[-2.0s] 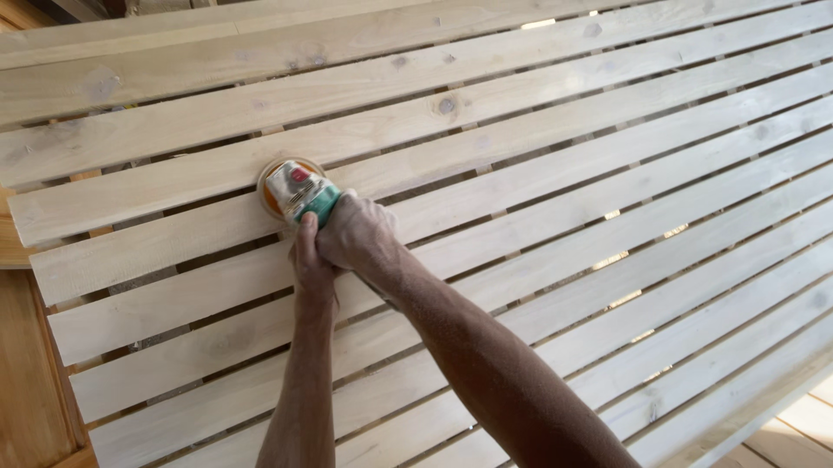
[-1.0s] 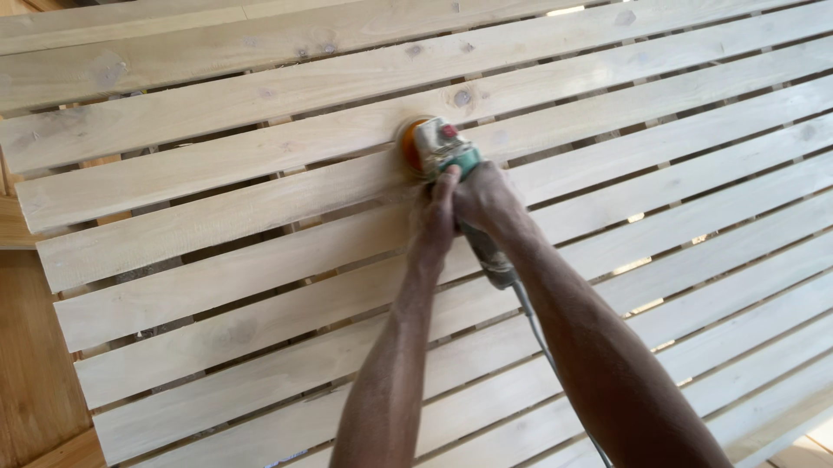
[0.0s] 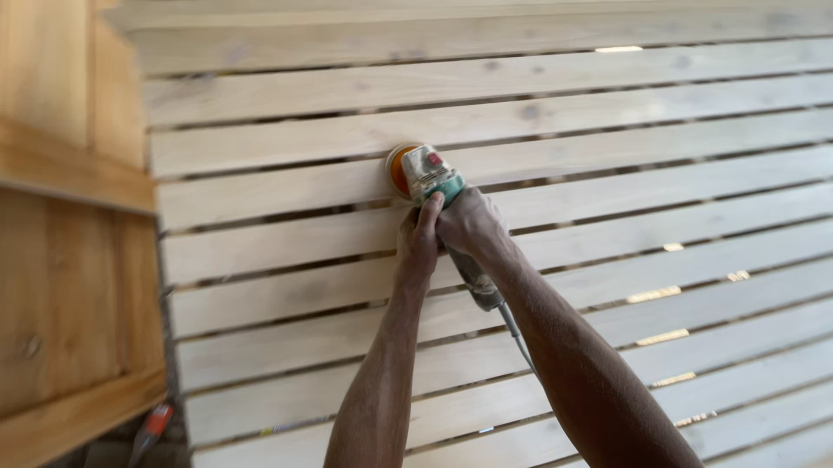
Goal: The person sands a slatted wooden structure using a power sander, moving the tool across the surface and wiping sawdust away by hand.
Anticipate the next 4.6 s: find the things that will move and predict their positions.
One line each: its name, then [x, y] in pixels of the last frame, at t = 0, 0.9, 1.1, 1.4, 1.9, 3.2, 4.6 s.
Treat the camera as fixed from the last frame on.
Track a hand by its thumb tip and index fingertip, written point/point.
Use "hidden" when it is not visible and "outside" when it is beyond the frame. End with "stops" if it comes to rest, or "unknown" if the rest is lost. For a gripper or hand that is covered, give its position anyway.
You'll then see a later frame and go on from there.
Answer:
teal corded power sander with orange disc: [448, 191] [262, 216] [202, 235] [278, 214] [442, 189] [641, 160] [778, 156]
left hand: [432, 198]/[443, 200] [246, 236]/[267, 227] [183, 253]/[227, 240] [258, 226]/[291, 217] [427, 198]/[436, 196] [444, 151]/[390, 106] [510, 163]/[459, 120]
right hand: [431, 207]/[447, 217] [234, 247]/[262, 252] [201, 255]/[233, 260] [271, 231]/[297, 241] [428, 207]/[448, 219] [615, 174]/[617, 165] [756, 167]/[764, 153]

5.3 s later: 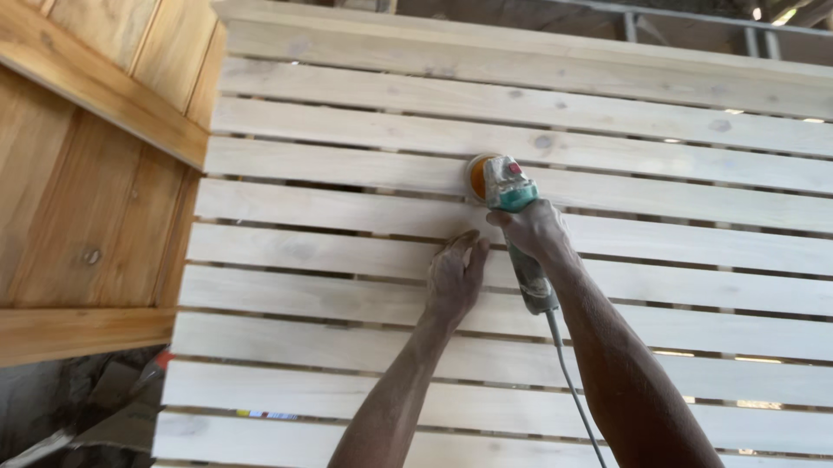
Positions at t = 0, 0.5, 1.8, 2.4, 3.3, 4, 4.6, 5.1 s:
teal corded power sander with orange disc: [517, 199] [338, 199] [541, 208] [746, 272] outside [758, 271] outside outside
left hand: [481, 241]/[473, 233] [317, 205]/[346, 219] [531, 210]/[532, 218] [644, 271]/[597, 231] [621, 267]/[580, 211] [633, 275]/[612, 218] [644, 290]/[645, 236] [681, 269]/[662, 215]
right hand: [493, 219]/[507, 217] [323, 216]/[345, 224] [525, 227]/[542, 241] [717, 283]/[723, 287] outside [743, 285]/[746, 285] outside outside

